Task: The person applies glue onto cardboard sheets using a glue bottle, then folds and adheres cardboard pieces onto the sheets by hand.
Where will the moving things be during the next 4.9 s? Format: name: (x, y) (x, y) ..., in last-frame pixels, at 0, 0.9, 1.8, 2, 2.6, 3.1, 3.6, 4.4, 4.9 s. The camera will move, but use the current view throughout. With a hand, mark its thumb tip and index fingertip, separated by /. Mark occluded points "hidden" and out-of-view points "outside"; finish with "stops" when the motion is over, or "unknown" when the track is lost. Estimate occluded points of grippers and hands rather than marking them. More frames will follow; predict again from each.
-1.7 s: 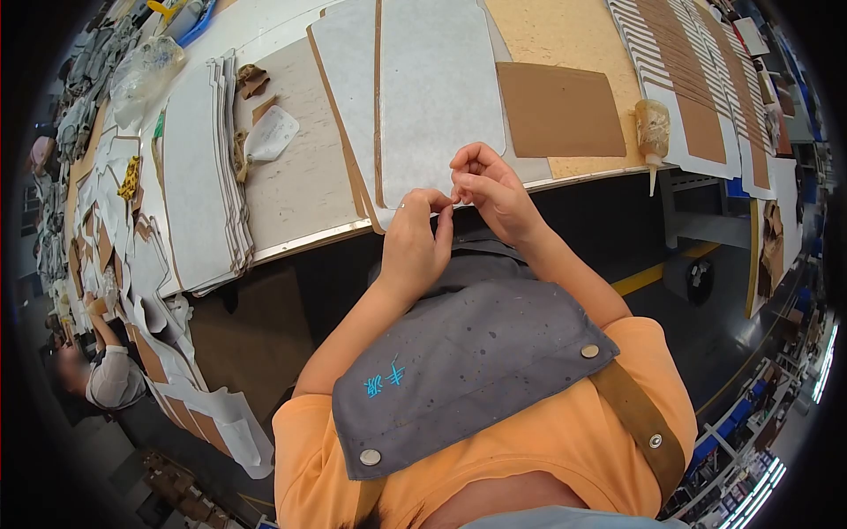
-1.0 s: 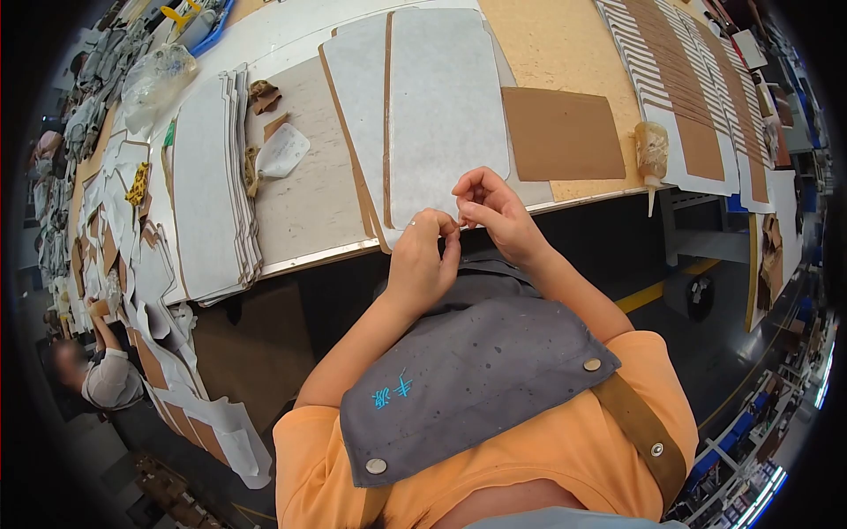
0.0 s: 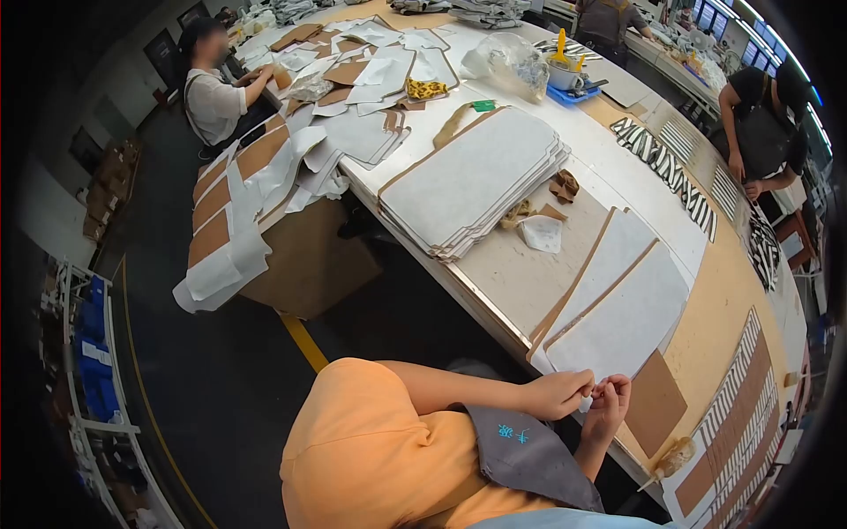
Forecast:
glue squeeze bottle: (674, 459) (674, 459) (674, 459) (674, 459) (674, 459) (677, 455) (724, 386) (697, 257) (718, 364)
left hand: (578, 396)/(583, 391) (584, 404)/(590, 399) (598, 429)/(593, 424) (602, 431)/(600, 425) (605, 254)/(607, 244) (582, 215)/(582, 206) (578, 206)/(581, 197) (579, 208)/(579, 202) (575, 211)/(578, 205)
right hand: (608, 386)/(612, 380) (610, 405)/(612, 398) (615, 440)/(614, 433) (635, 439)/(632, 434) (711, 445)/(716, 447) (681, 444)/(688, 459) (740, 391)/(724, 378) (712, 257)/(693, 259) (728, 356)/(719, 367)

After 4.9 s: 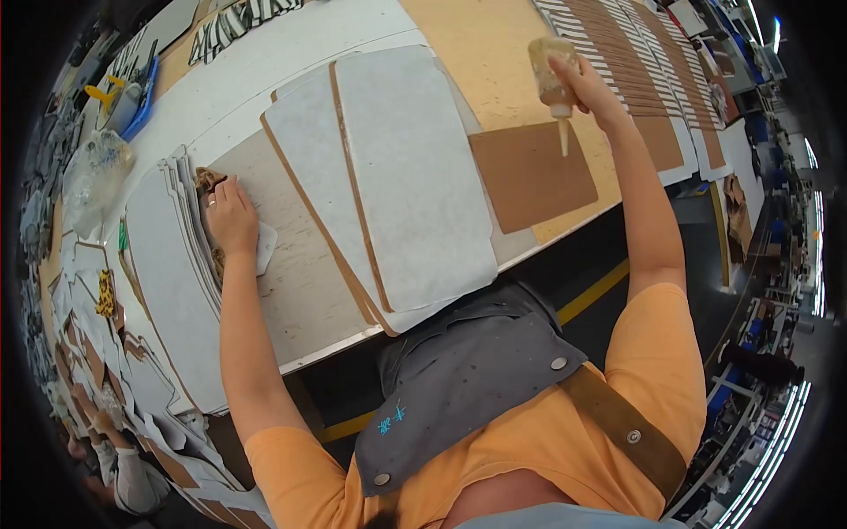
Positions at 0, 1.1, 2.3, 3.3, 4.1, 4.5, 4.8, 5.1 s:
glue squeeze bottle: (553, 74) (638, 212) (622, 188) (619, 191) (625, 157) (626, 160) (608, 162) (596, 158)
brown rectangular cardboard piece: (533, 175) (541, 171) (560, 174) (539, 200) (535, 201) (536, 208) (526, 199) (529, 198)
left hand: (239, 188)/(235, 178) (545, 214)/(546, 209) (538, 183)/(530, 177) (529, 247)/(541, 228) (498, 250)/(513, 229) (498, 239)/(492, 213) (462, 182)/(455, 165) (459, 181)/(454, 176)
right hand: (554, 54)/(556, 69) (657, 202)/(632, 203) (637, 175)/(614, 175) (640, 182)/(593, 169) (647, 154)/(605, 140) (652, 153)/(615, 142) (632, 147)/(595, 144) (617, 137)/(581, 139)

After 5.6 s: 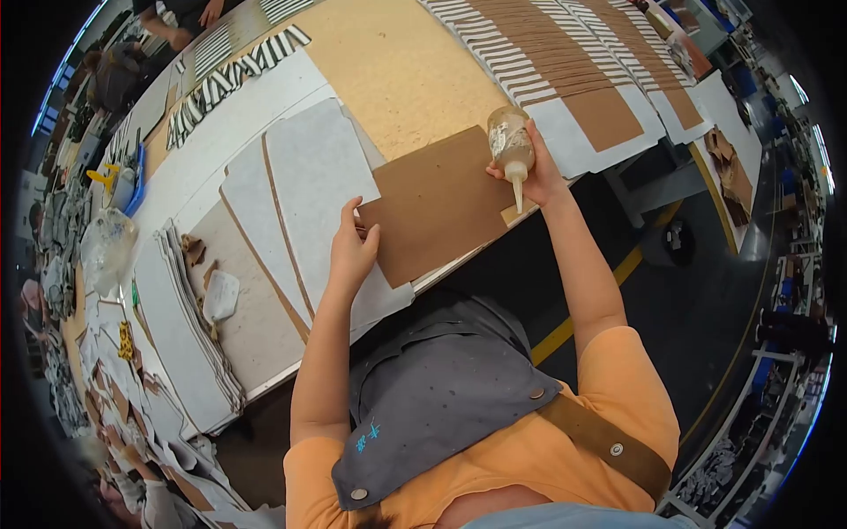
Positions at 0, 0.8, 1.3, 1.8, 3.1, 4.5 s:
glue squeeze bottle: (511, 143) (496, 145) (491, 117) (397, 135) (369, 157) (462, 129)
brown rectangular cardboard piece: (433, 216) (441, 206) stops
left hand: (374, 228)/(361, 204) (409, 237)/(406, 217) (408, 232)/(400, 216) (407, 229)/(396, 211) unknown
right hand: (533, 119)/(499, 132) (509, 121)/(493, 131) (509, 106)/(488, 112) (387, 160)/(405, 118) (369, 192)/(369, 134) (450, 157)/(471, 105)

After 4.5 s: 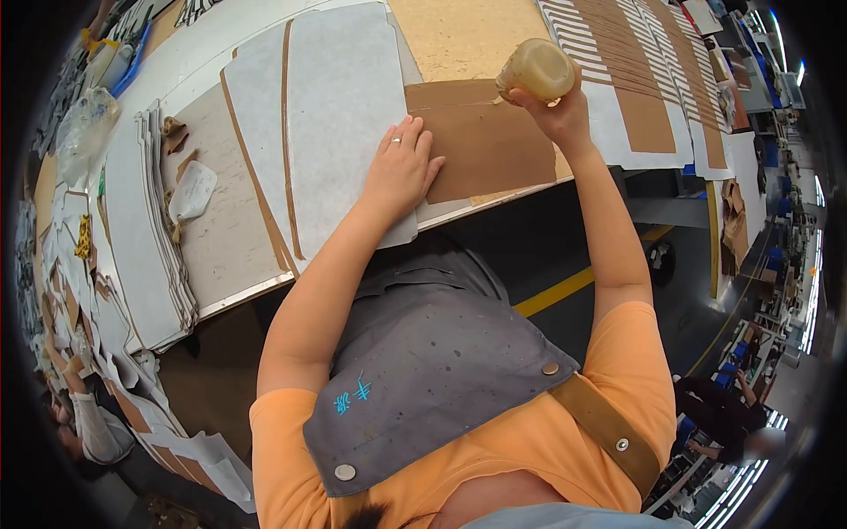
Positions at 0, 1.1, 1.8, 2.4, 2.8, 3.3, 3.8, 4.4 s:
glue squeeze bottle: (536, 74) (691, 107) (582, 137) stops
brown rectangular cardboard piece: (482, 142) (482, 142) (482, 142) (482, 142) (485, 135) (485, 134) (493, 128) (487, 135)
right hand: (510, 97)/(551, 56) (723, 124)/(694, 97) (569, 129)/(594, 109) (435, 166)/(444, 148) (423, 154)/(432, 146) (431, 140)/(435, 141) (437, 134)/(435, 138) (436, 145)/(439, 142)

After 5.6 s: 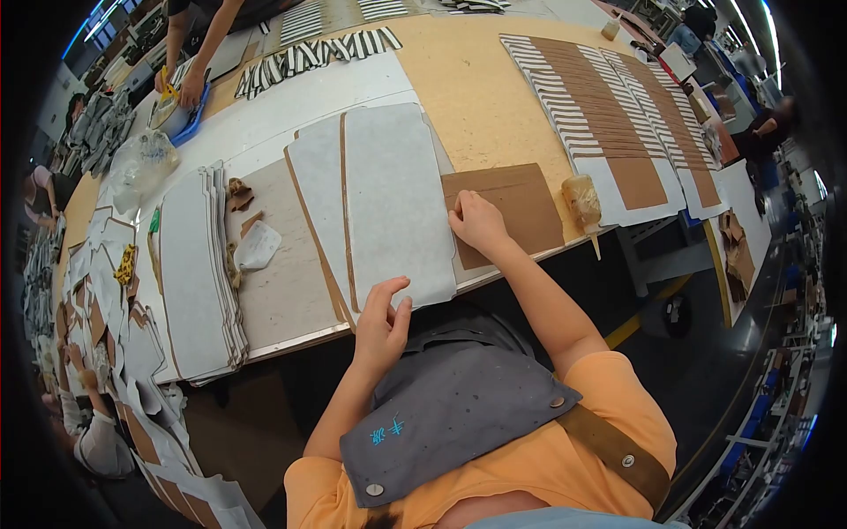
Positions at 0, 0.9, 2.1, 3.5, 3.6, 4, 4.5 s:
brown rectangular cardboard piece: (506, 212) (512, 216) (493, 140) (414, 205) (402, 197) (378, 188) (376, 191)
left hand: (407, 303)/(405, 283) (419, 321)/(419, 305) (426, 264)/(421, 239) (410, 251)/(439, 264) (399, 245)/(428, 256) (374, 233)/(400, 230) (368, 234)/(392, 229)
right hand: (455, 216)/(462, 211) (504, 187)/(510, 187) (554, 77)/(528, 64) (427, 141)/(421, 141) (406, 139)/(401, 140) (369, 142)/(365, 144) (365, 148)/(362, 151)

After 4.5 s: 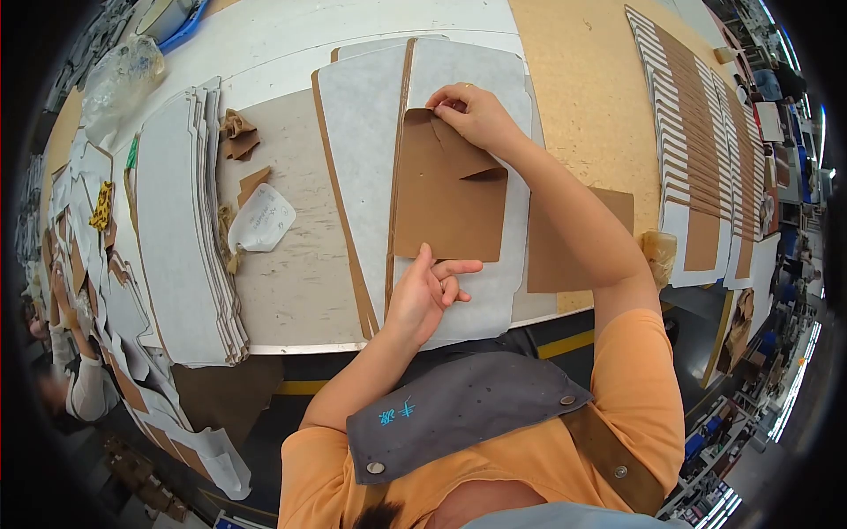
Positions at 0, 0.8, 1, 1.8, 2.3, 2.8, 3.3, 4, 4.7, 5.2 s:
brown rectangular cardboard piece: (449, 189) (444, 191) (441, 190) (462, 198) (465, 210) stops
left hand: (424, 246)/(457, 244) (455, 272)/(477, 279) (462, 273)/(448, 236) (435, 322)/(432, 300) (294, 310)/(285, 296) (292, 310)/(282, 297) (293, 310)/(286, 298) (292, 312)/(285, 300) (285, 321)/(271, 310) (284, 322)/(273, 313)
right hand: (441, 108)/(434, 109) (437, 112)/(435, 105) (438, 112)/(437, 104) (437, 204)/(439, 161) (396, 150)/(406, 121) (447, 256)/(448, 223) stops

